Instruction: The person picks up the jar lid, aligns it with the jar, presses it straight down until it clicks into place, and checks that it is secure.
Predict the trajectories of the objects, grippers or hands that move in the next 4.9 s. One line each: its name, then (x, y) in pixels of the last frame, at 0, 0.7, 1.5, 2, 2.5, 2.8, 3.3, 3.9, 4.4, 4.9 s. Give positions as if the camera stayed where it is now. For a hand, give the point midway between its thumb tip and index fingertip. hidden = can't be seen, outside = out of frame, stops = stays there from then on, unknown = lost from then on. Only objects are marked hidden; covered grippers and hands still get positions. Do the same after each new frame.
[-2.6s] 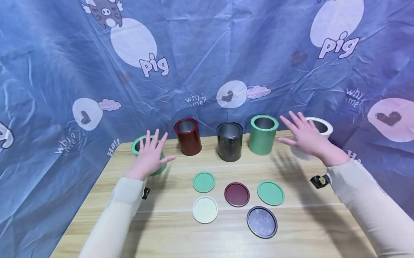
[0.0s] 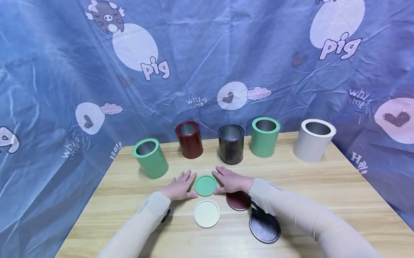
small green lid: (206, 185) (206, 185) (205, 186) (205, 184) (200, 178) (195, 170) (183, 159) (162, 148) (151, 147) (147, 148)
left hand: (200, 187) (203, 188) (202, 188) (201, 187) (196, 180) (191, 172) (177, 161) (156, 152) (144, 151) (141, 151)
right hand: (218, 184) (216, 185) (215, 186) (215, 185) (210, 177) (205, 168) (193, 157) (173, 146) (162, 144) (157, 145)

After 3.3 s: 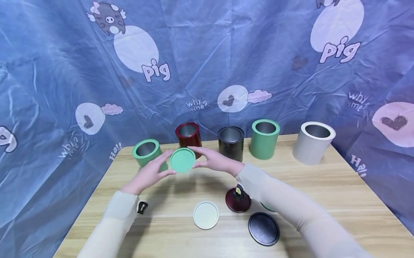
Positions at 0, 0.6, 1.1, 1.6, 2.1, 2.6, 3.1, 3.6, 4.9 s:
small green lid: (182, 160) (162, 149) (151, 148) (147, 148) stops
left hand: (177, 162) (156, 152) (145, 152) (142, 152) stops
right hand: (193, 158) (173, 147) (162, 145) (157, 146) stops

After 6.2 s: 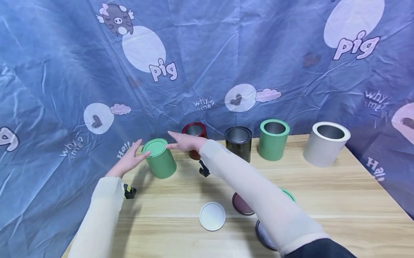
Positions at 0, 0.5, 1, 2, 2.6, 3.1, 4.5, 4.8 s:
left hand: (147, 146) (156, 142) (178, 147) (229, 185) (238, 200) (240, 203) stops
right hand: (169, 139) (184, 138) (208, 150) (251, 183) (258, 196) (258, 202) stops

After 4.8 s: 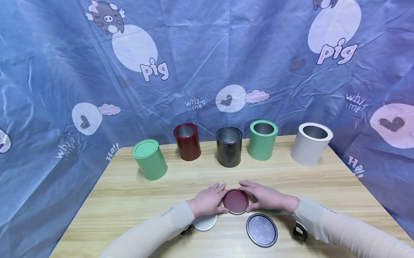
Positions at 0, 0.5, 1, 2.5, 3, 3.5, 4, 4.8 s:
dark red lid: (236, 201) (234, 200) (231, 194) (198, 155) (190, 142) (183, 135) (184, 129) (185, 129)
left hand: (233, 203) (232, 202) (227, 195) (193, 158) (185, 144) (178, 136) (179, 130) (182, 130)
right hand: (247, 202) (246, 200) (243, 194) (211, 152) (203, 139) (194, 132) (194, 126) (196, 126)

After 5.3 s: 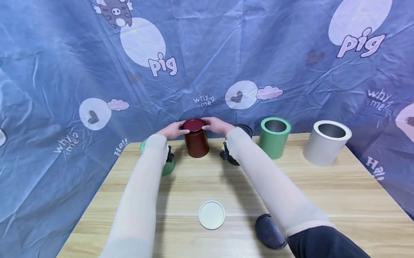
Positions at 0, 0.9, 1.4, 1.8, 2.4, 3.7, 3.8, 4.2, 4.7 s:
left hand: (191, 126) (190, 129) (189, 129) (189, 129) (190, 129) (187, 126) (189, 127) (197, 141) (212, 161)
right hand: (203, 123) (203, 127) (203, 127) (203, 127) (203, 127) (208, 123) (211, 124) (220, 139) (241, 162)

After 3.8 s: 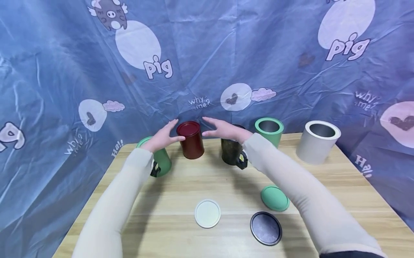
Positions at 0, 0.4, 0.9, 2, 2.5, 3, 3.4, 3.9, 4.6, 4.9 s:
black metal lid: (266, 228) (266, 228) (266, 228) (266, 228) (266, 228) (266, 228) (266, 228) (266, 229) (266, 227) (264, 220)
left hand: (184, 128) (192, 141) (207, 160) (258, 213) (262, 226) (262, 230) (262, 229) (262, 229) (262, 226) (260, 219)
right hand: (206, 125) (214, 139) (235, 161) (279, 210) (285, 227) (282, 229) (280, 229) (279, 230) (278, 228) (277, 219)

